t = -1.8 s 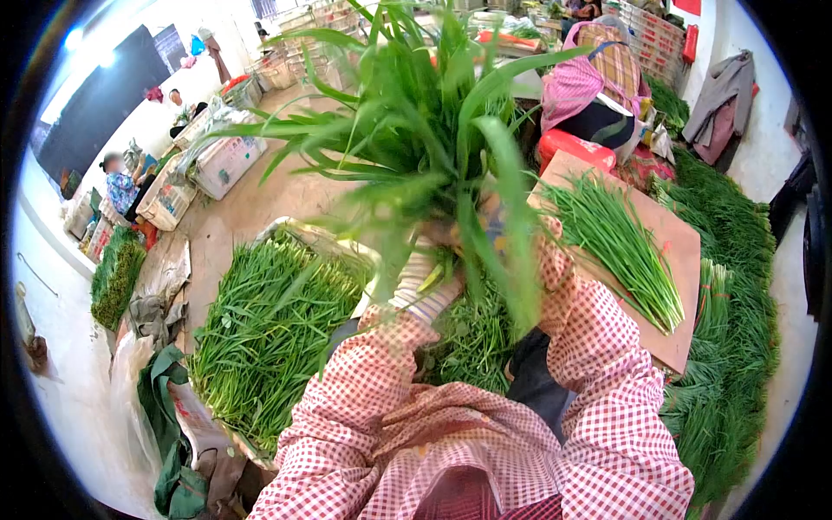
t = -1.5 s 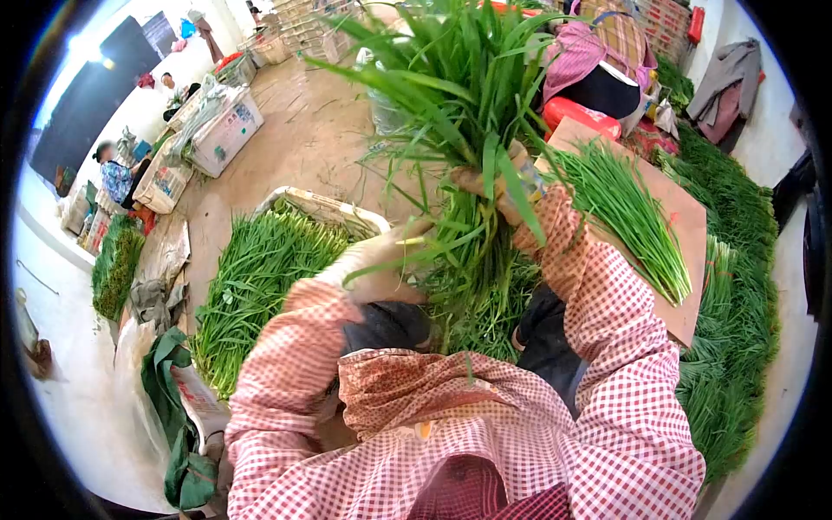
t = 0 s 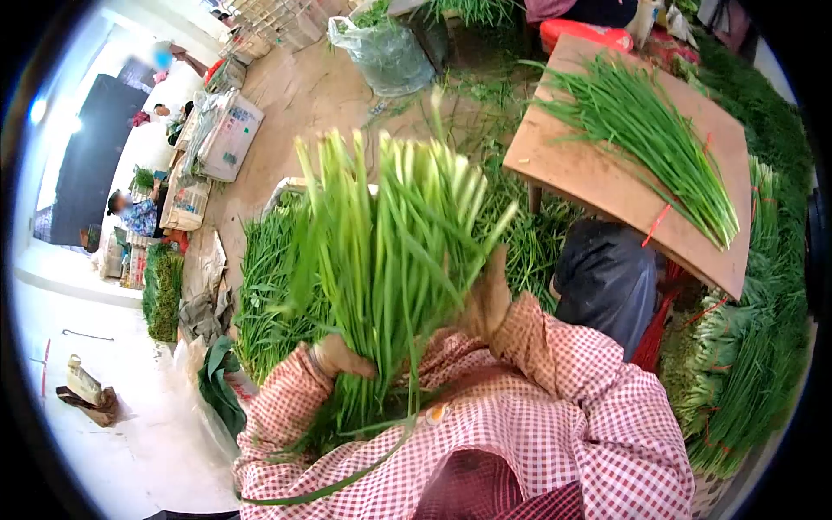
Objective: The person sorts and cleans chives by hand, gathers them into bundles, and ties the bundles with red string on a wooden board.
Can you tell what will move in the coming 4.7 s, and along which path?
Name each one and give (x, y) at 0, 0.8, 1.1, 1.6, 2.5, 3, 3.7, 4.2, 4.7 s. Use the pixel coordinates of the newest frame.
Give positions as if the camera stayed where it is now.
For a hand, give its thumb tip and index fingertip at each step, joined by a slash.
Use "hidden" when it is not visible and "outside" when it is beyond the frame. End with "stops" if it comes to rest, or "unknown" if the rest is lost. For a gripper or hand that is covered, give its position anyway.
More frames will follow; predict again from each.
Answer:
bunch of green chives: (377, 266) hidden hidden hidden (457, 314) (456, 318) (464, 320) stops
right hand: (507, 241)/(436, 246) (563, 142)/(560, 144) (472, 301)/(471, 261) (484, 244)/(472, 226) (479, 263)/(457, 233) (471, 265)/(451, 256) (462, 283)/(463, 256) (474, 233)/(474, 220) (411, 259)/(413, 236)

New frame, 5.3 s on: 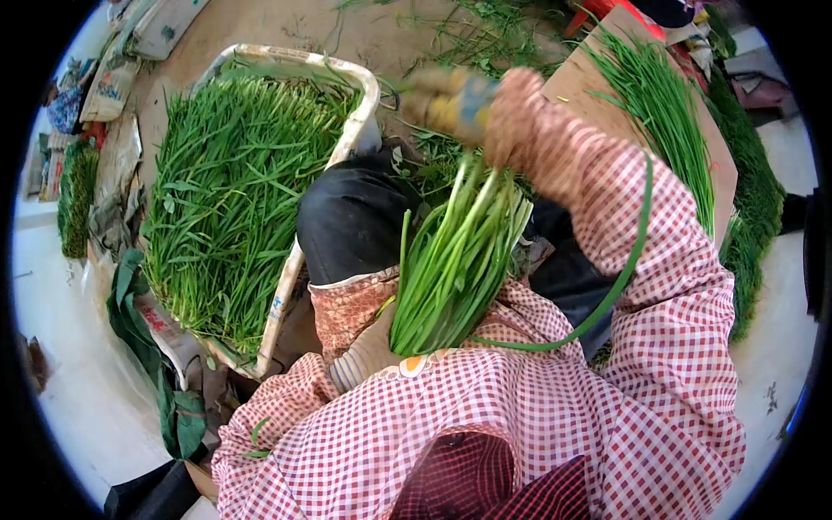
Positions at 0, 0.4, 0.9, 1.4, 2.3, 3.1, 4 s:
bunch of green chives: (455, 266) (433, 258) hidden hidden hidden hidden hidden
left hand: (427, 348)/(422, 292) (412, 389)/(421, 323) unknown
right hand: (404, 103)/(412, 91) (474, 157)/(465, 165) (606, 102)/(590, 109) (510, 214)/(500, 177) (553, 146)/(536, 144) (492, 133)/(479, 119) (478, 171)/(464, 181)

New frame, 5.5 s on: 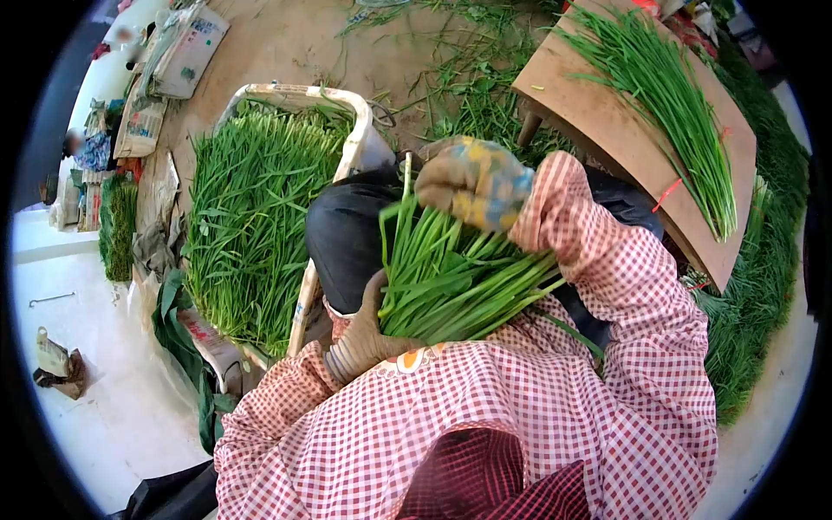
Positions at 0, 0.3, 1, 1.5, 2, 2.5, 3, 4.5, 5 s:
bunch of green chives: (455, 279) (453, 264) (439, 275) (441, 269) (431, 262) (430, 252) (420, 255) stops
left hand: (425, 352)/(388, 266) (422, 351)/(385, 266) (397, 305)/(412, 281) (384, 298)/(411, 277) (407, 345)/(379, 292) (390, 312)/(384, 290) (390, 323)/(375, 294) (363, 305)/(365, 289) (362, 306)/(368, 281)
right hand: (426, 202)/(422, 189) (554, 66)/(541, 72) (456, 289)/(441, 253) (491, 209)/(480, 205) (452, 140)/(460, 137) (494, 145)/(510, 140) (472, 224)/(470, 218) (508, 159)/(514, 161) (464, 211)/(436, 179)

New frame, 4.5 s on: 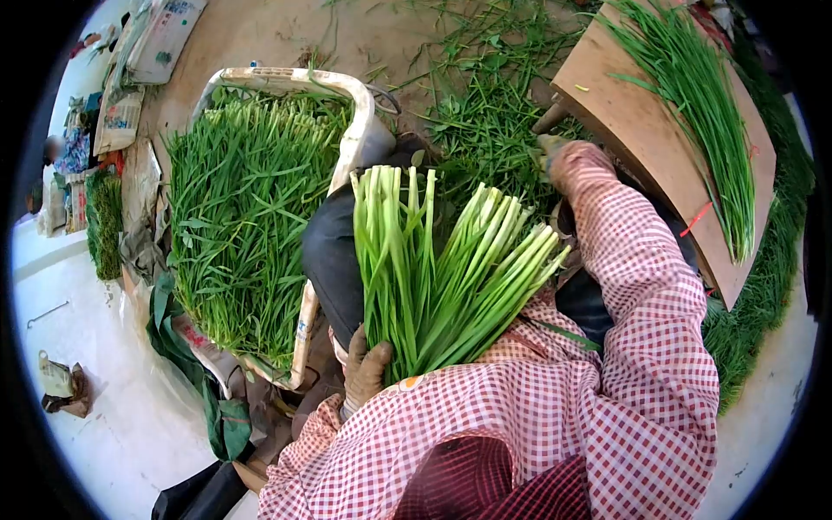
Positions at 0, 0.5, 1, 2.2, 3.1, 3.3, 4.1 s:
bunch of green chives: (435, 279) (435, 284) (445, 289) (460, 283) (446, 288) (448, 285) (451, 282)
left hand: (379, 344)/(377, 317) (380, 351)/(381, 312) (394, 354)/(394, 318) (427, 368)/(399, 303) (421, 357)/(399, 315) (429, 365)/(391, 310) (419, 358)/(403, 313)
right hand: (530, 156)/(534, 156) (506, 261)/(467, 209) (523, 213)/(513, 188) (519, 71)/(512, 73) (485, 260)/(492, 238) (494, 250)/(494, 252) (502, 140)/(507, 104)

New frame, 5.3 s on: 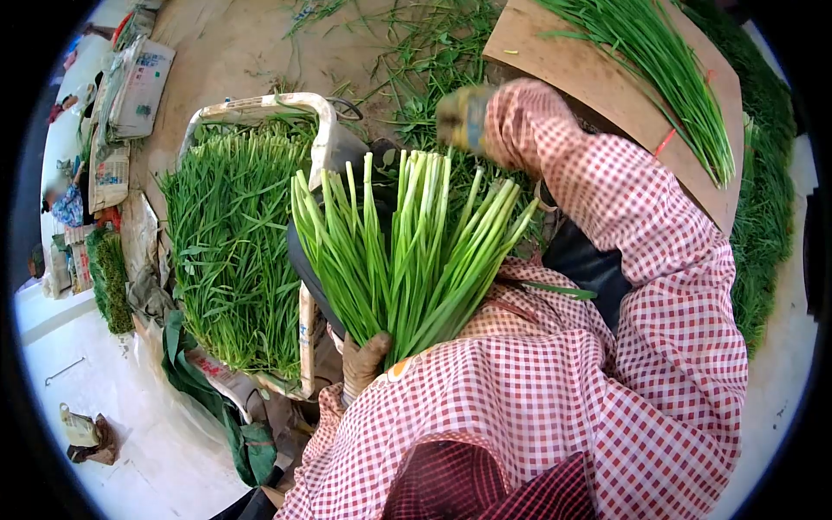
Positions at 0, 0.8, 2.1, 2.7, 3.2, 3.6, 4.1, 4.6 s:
bunch of green chives: (410, 260) (397, 261) (414, 240) (390, 248) (428, 264) (406, 301) (439, 301) (461, 271)
left hand: (383, 334)/(369, 308) (388, 352)/(375, 305) (376, 306)/(409, 225) (356, 322)/(387, 221) (391, 325)/(400, 221) (412, 361)/(403, 229) (460, 350)/(411, 251) (492, 302)/(430, 228)
right hand: (450, 132)/(449, 121) (498, 186)/(444, 172) (374, 18)/(361, 33) (535, 229)/(426, 172) (512, 246)/(449, 172) (503, 281)/(419, 122) (459, 278)/(436, 128) (467, 239)/(442, 172)

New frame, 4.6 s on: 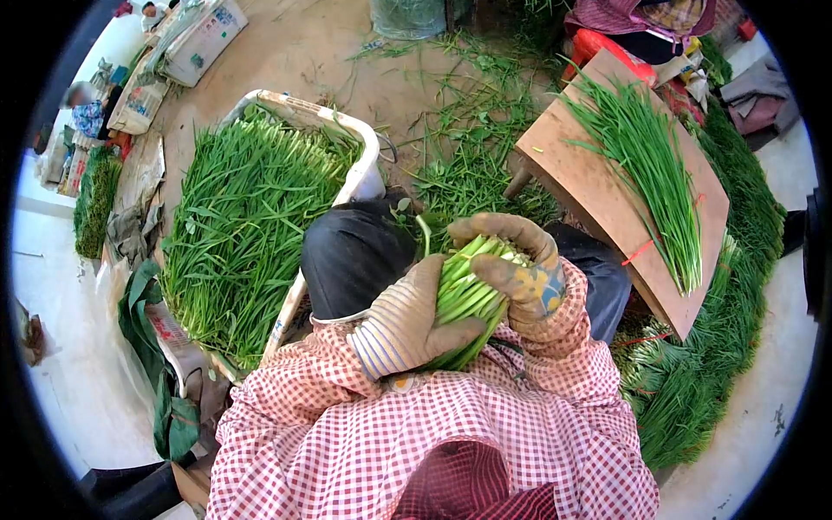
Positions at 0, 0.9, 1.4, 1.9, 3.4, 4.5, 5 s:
bunch of green chives: (465, 296) (440, 304) (434, 308) (442, 300) (445, 315) (461, 215) (478, 224)
left hand: (479, 330)/(444, 263) (441, 162)/(438, 173) (475, 260)/(458, 248) (451, 168)/(448, 169) (455, 335)/(466, 300) (428, 400)/(458, 380) (465, 398)/(494, 384)
right hand: (484, 268)/(477, 220) (499, 233)/(490, 224) (493, 226)/(487, 222) (497, 224)/(488, 223) (482, 281)/(485, 243) (491, 99)/(491, 67) (506, 124)/(511, 104)

